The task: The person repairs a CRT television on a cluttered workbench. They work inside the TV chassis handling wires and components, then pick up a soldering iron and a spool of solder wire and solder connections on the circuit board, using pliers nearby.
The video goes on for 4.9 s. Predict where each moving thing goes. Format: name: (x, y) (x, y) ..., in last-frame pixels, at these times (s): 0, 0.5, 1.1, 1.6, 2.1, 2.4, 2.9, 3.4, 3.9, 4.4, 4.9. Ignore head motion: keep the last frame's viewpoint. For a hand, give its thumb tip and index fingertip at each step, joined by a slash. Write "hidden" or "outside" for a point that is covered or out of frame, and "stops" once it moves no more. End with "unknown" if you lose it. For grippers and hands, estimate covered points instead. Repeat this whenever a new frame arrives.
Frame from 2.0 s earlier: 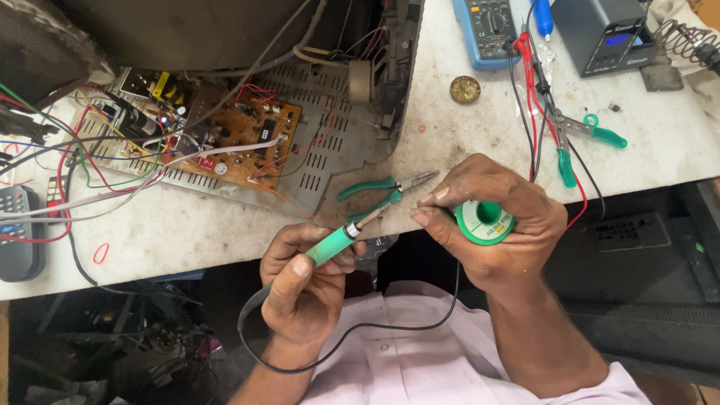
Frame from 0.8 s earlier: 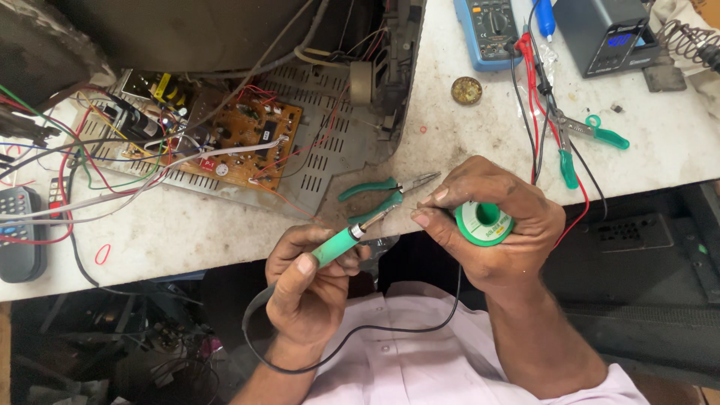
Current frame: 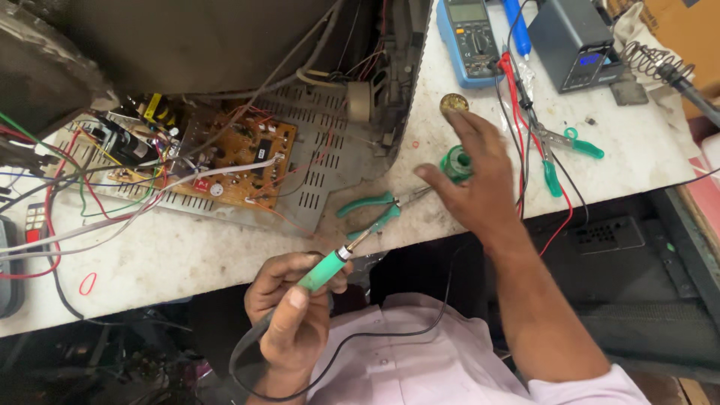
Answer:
green-handled soldering iron: (323, 271) (330, 227) (279, 237) (273, 258) (306, 278) (308, 281) (317, 285) (323, 283) (330, 279) (373, 281) (385, 280)
left hand: (299, 294)/(311, 258) (318, 267)/(293, 236) (279, 276)/(241, 248) (269, 298)/(245, 268) (305, 313)/(289, 284) (306, 314)/(291, 287) (315, 317)/(295, 294) (321, 315)/(305, 288) (325, 310)/(313, 285) (362, 304)/(356, 283) (372, 302)/(370, 282)
right hand: (413, 174)/(447, 112) (396, 113)/(410, 93) (352, 77)/outside (373, 91)/outside (481, 24)/(483, 1) (480, 48)/(480, 15) (491, 53)/(478, 13) (508, 32)/outside (481, 64)/(454, 7) (411, 111)/(384, 17) (407, 116)/(400, 40)

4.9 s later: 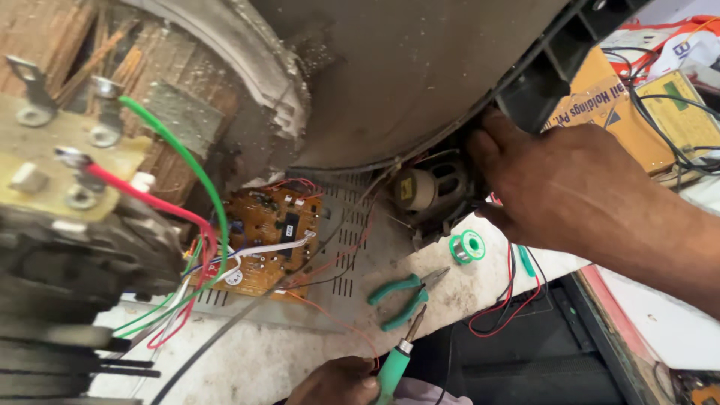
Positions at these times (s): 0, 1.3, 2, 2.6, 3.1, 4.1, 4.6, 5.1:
green-handled soldering iron: (393, 371) (469, 271) (446, 285) (456, 283) (495, 168) (481, 126) stops
left hand: (379, 400)/(378, 375) (481, 320)/(451, 283) (453, 317)/(430, 282) (454, 308)/(440, 276) (495, 236)/(485, 176) (479, 165)/(465, 128) (476, 168)/(464, 129) (472, 162)/(460, 124)
right hand: (486, 211)/(480, 143) (557, 165)/(548, 143) (535, 179)/(512, 140) (551, 151)/(524, 126) (554, 147)/(551, 129) (556, 147)/(542, 138) (545, 144)/(535, 137) (548, 148)/(540, 143)

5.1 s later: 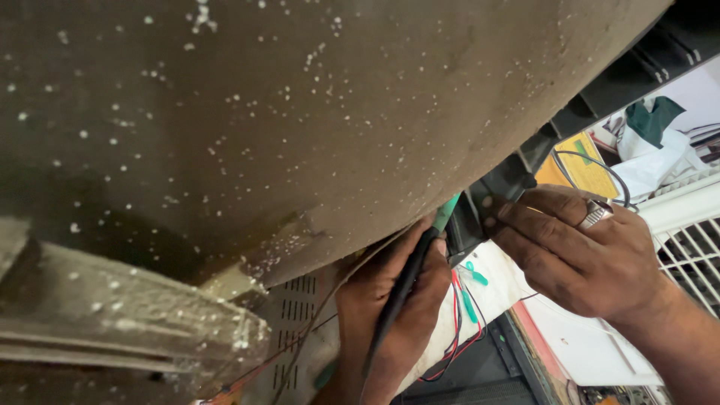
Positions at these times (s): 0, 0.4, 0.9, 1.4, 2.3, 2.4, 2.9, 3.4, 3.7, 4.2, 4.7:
green-handled soldering iron: (444, 214) (444, 214) (454, 208) (453, 209) (453, 231) (454, 245) (362, 397) (433, 305) (464, 243) (441, 220) (435, 228)
left hand: (439, 249)/(427, 209) (436, 250)/(432, 211) (451, 262)/(445, 212) (448, 259)/(440, 210) (453, 297)/(443, 243) (449, 320)/(440, 268) outside/(397, 369) (424, 376)/(416, 334) (465, 301)/(456, 253) (434, 259)/(426, 221) (432, 255)/(424, 216)
right hand: (511, 234)/(503, 228) (507, 237)/(501, 228) (512, 232)/(502, 229) (511, 233)/(500, 227) (509, 233)/(500, 225) (508, 234)/(499, 224) (504, 228)/(495, 213) (492, 243)/(468, 202) (492, 238)/(484, 215) (487, 250)/(470, 217) (500, 236)/(485, 218)

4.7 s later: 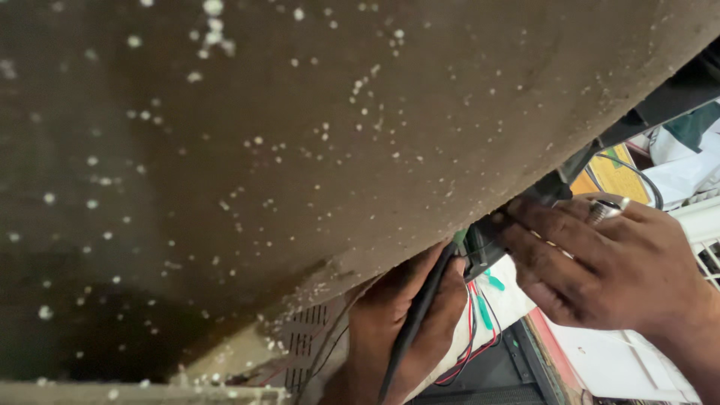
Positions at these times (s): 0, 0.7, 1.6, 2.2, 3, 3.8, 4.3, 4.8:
left hand: (454, 266)/(447, 225) (457, 271)/(446, 224) (460, 266)/(450, 223) (462, 270)/(449, 227) (464, 271)/(452, 227) (464, 277)/(460, 225) stops
right hand: (526, 247)/(511, 228) (531, 237)/(523, 228) (524, 235)/(523, 214) (524, 227)/(525, 214) (524, 233)/(525, 219) (527, 238)/(530, 223) stops

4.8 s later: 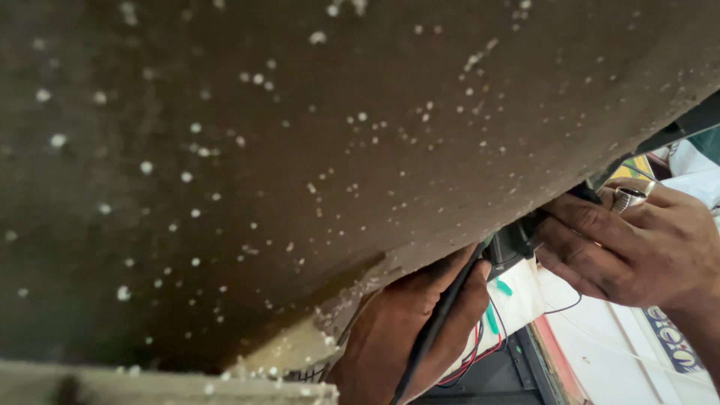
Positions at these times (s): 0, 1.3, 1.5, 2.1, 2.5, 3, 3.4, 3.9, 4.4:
green-handled soldering iron: (479, 249) (492, 244) (497, 238) (480, 267) (481, 283) (530, 351) (570, 375) (591, 299) outside
left hand: (481, 281)/(478, 231) (489, 293)/(491, 238) (492, 302)/(493, 247) (472, 332)/(473, 282) (468, 348)/(469, 303) outside/(511, 372) outside outside/(418, 385) outside
right hand: (543, 245)/(549, 230) (543, 239)/(546, 227) (542, 240)/(547, 228) (545, 238)/(551, 225) (549, 240)/(547, 226) (532, 334)/(538, 307) (542, 401)/(509, 368) (591, 340)/(593, 323) outside

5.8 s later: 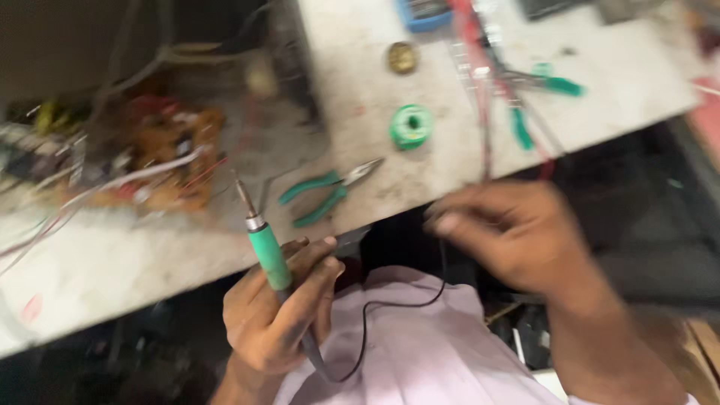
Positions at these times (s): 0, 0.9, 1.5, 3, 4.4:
green-handled soldering iron: (270, 258) (386, 253) (220, 299) (243, 214) (349, 197)
small round flux tin: (402, 57) (402, 57) (402, 58) (404, 149) (400, 70)
thin orange wire: hidden (453, 271) (386, 252) (351, 189) (391, 174)
left hand: (335, 269)/(330, 261) (393, 304)/(402, 283) (349, 296)/(316, 299) (347, 221)/(331, 214) (362, 255)/(332, 210)
right hand: (447, 233)/(443, 219) (508, 289)/(496, 274) (390, 81)/(421, 59) (400, 184)/(404, 91) (428, 121)/(416, 121)

